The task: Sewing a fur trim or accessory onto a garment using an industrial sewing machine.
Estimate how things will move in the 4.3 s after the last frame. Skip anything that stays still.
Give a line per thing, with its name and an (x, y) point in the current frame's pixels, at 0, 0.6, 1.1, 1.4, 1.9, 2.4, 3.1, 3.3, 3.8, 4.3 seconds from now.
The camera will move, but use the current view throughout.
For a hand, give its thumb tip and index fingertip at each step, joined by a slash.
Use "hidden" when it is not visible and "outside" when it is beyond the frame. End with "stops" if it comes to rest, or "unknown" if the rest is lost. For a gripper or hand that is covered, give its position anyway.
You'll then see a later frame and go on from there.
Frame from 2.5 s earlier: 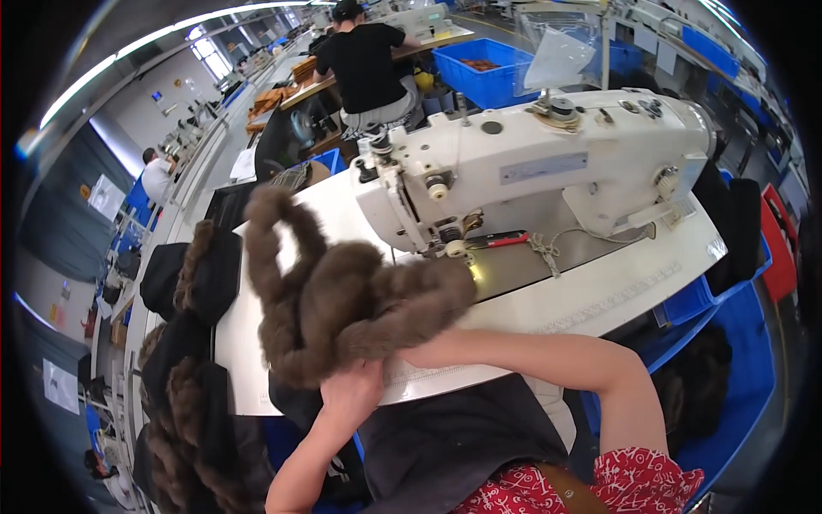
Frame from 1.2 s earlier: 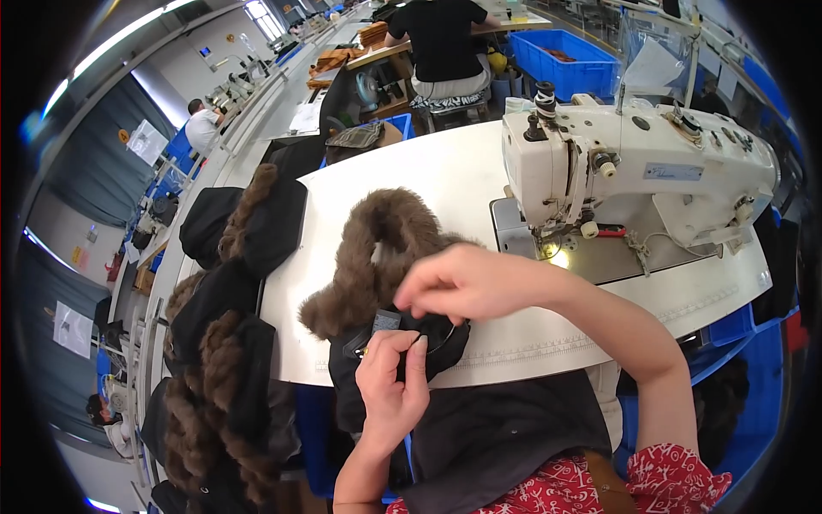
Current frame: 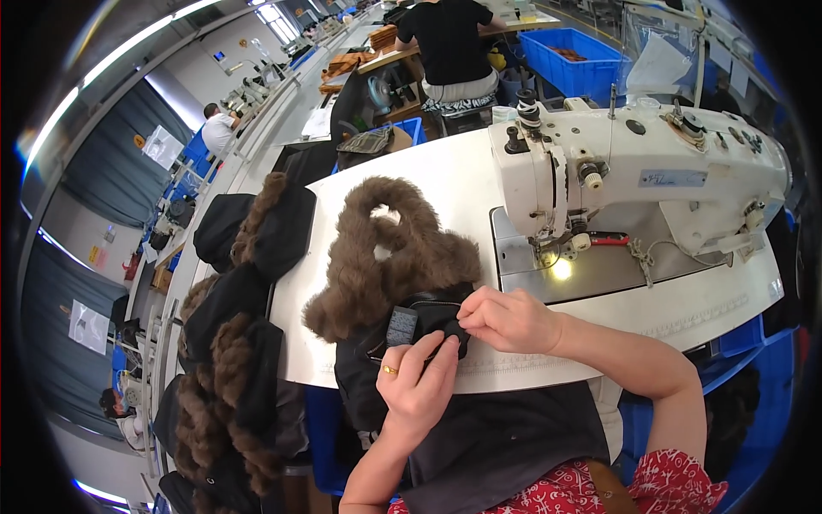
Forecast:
brown fur bag with loop handles and black lining: (389, 285) (430, 260) (436, 252) (437, 246) (440, 252) (435, 242) (421, 254) (421, 265) (440, 271) (440, 283)
left hand: (449, 348)/(455, 339) (494, 329)/(504, 314) (496, 326)/(508, 310) (499, 324)/(511, 307) (518, 312)/(519, 305) (475, 282)/(469, 285) (397, 232)/(404, 245) (406, 261)/(412, 269) (430, 314)/(429, 309) (428, 342)/(434, 329)
right hand: (470, 328)/(473, 323) (516, 311)/(524, 303) (568, 260)/(556, 260) (528, 278)/(531, 302) (519, 298)/(522, 301) (502, 319)/(504, 297) (463, 290)/(460, 291) (470, 339)/(467, 334) (445, 318)/(452, 309) (471, 292)/(477, 300)

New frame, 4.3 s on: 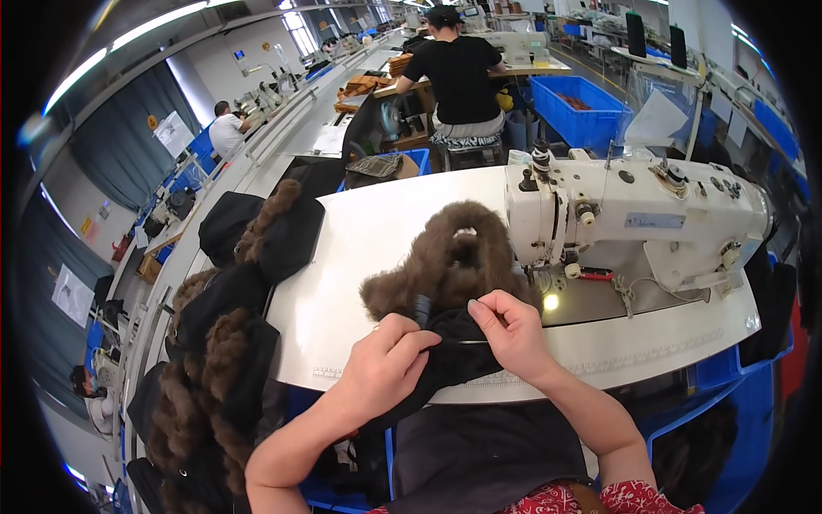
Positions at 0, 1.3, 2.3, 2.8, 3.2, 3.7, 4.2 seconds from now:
brown fur bag with loop handles and black lining: (443, 298) (423, 311) (429, 317) (431, 316) (410, 308) stops
left hand: (427, 351)/(435, 338) (422, 371)/(420, 365) (416, 382)/(418, 373) (413, 379)/(407, 371) (420, 366)/(413, 360) stops
right hand: (469, 309)/(474, 317) (440, 351)/(439, 350) (452, 385)/(424, 332) (443, 386)/(423, 354) (448, 343)/(442, 341) (449, 354)/(441, 347) (444, 355)/(446, 346)

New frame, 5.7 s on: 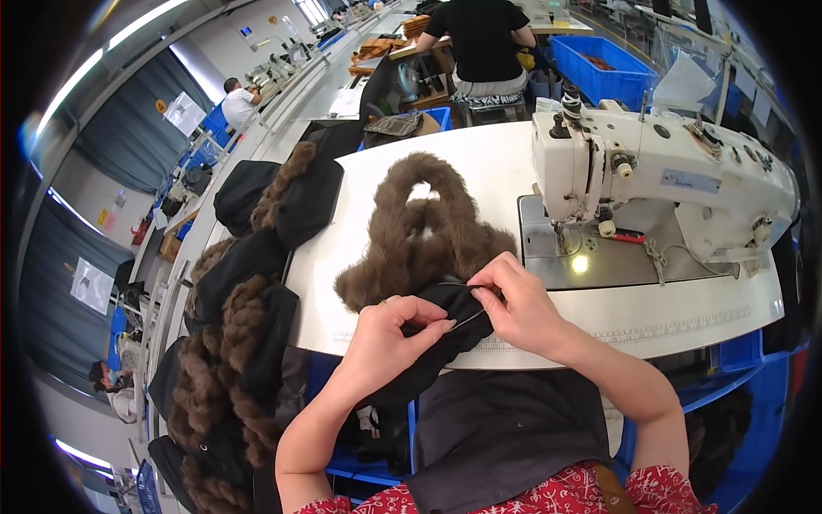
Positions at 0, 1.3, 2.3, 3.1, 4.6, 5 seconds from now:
brown fur bag with loop handles and black lining: (421, 270) (425, 274) (426, 274) (421, 275) (464, 224) (428, 247)
left hand: (444, 325)/(441, 316) (448, 332)/(447, 324) (444, 319)/(440, 316) (438, 324)/(437, 319) (525, 301)/(527, 276) (521, 277)/(515, 243)
right hand: (479, 294)/(481, 288) (485, 305)/(486, 297) (478, 308)/(471, 296) (465, 321)/(462, 311) (557, 312)/(539, 299) (569, 309)/(572, 303)

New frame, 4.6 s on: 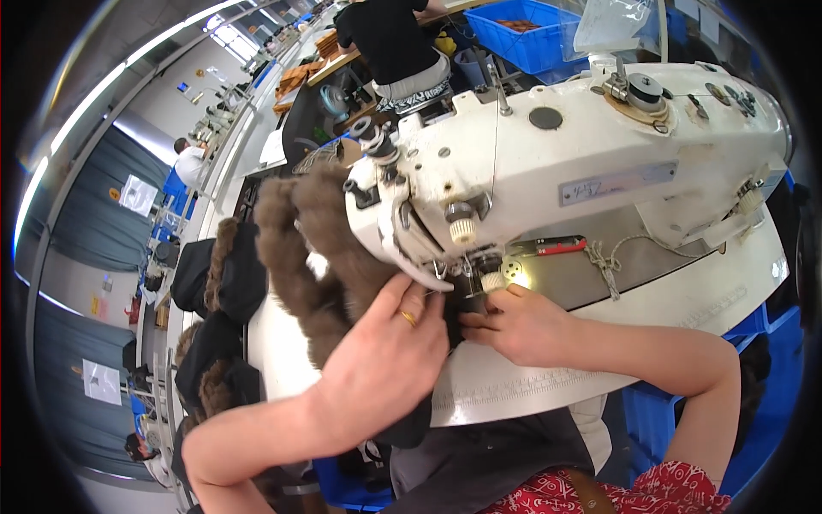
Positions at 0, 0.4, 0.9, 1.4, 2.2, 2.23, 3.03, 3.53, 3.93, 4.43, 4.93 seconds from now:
brown fur bag with loop handles and black lining: (360, 285) (337, 313) (344, 295) (341, 286) (354, 296) (351, 296) (363, 305) (354, 297) (343, 314) (340, 315) (351, 311)
left hand: (429, 362)/(430, 332) (441, 319)/(428, 283) (450, 305)/(451, 269) (469, 279)/(476, 243) (446, 293)/(452, 271) (449, 296)/(453, 273) (476, 321)/(463, 300) (458, 321)/(455, 308) (439, 313)/(443, 295) (452, 323)/(452, 312) (457, 302)/(456, 295)
right hand: (496, 343)/(472, 334) (511, 335)/(514, 328) (519, 334)/(525, 331) (514, 322)/(525, 318) (533, 330)/(536, 321) (529, 328)/(531, 318) (683, 484)/outside (530, 384)/(516, 363) (495, 341)/(473, 311) (495, 340)/(475, 306) (496, 337)/(483, 310)

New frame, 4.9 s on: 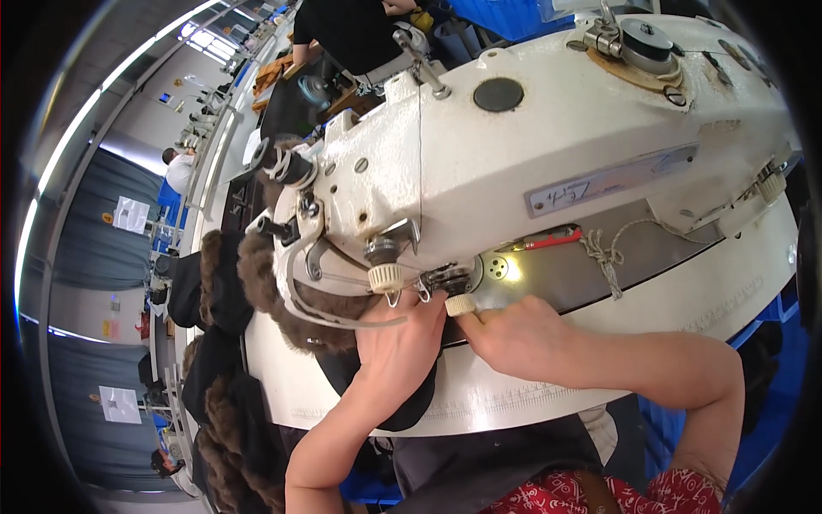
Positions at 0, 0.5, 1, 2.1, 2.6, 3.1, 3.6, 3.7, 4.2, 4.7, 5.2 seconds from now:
brown fur bag with loop handles and black lining: (331, 324) (345, 321) (349, 317) (360, 292) (359, 317) (337, 321) (356, 308) (359, 308) (362, 309) (353, 305) (351, 316)
left hand: (442, 305)/(442, 297) (465, 315)/(460, 315) (472, 332)/(463, 323) (460, 325)/(448, 307) (454, 335)/(456, 309) (460, 335)/(453, 310) (443, 356)/(439, 331) (440, 364)/(439, 334) (449, 363)/(444, 342) (439, 357)/(437, 348) (426, 368)/(425, 368)
right hand: (488, 339)/(473, 310) (492, 309)/(478, 290) (485, 302)/(478, 287) (519, 311)/(519, 305) (518, 330)/(518, 325) (505, 333)/(499, 320) (485, 307)/(500, 296) (471, 314)/(486, 299) (458, 307)/(469, 310) (452, 323)/(469, 319) (437, 320)/(447, 339)

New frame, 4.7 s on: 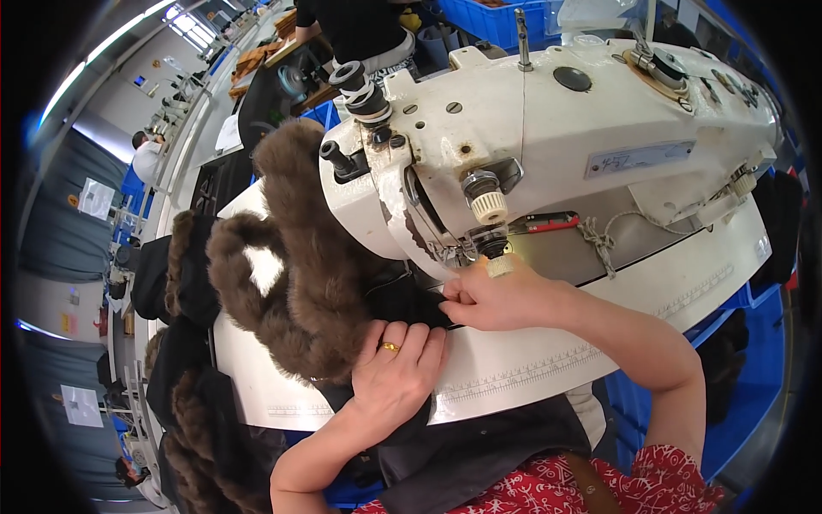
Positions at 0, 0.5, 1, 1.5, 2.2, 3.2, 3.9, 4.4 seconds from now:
brown fur bag with loop handles and black lining: (344, 289) (346, 299) (336, 305) (335, 305) (348, 317) (345, 316) (338, 313) (337, 316)
left hand: (436, 342)/(435, 332) (425, 353)/(429, 351) (417, 370)/(421, 374) (416, 389)/(423, 386) (435, 396)/(433, 379) (416, 412)/(419, 399) (412, 400)/(413, 392) (408, 394)/(407, 392)
right hand: (448, 307)/(462, 305) (436, 302)/(446, 322) (430, 310)/(428, 326) (446, 365)/(447, 364) (445, 399)/(464, 405) (438, 382)/(430, 379) (431, 374)/(423, 368) (436, 368)/(410, 376)

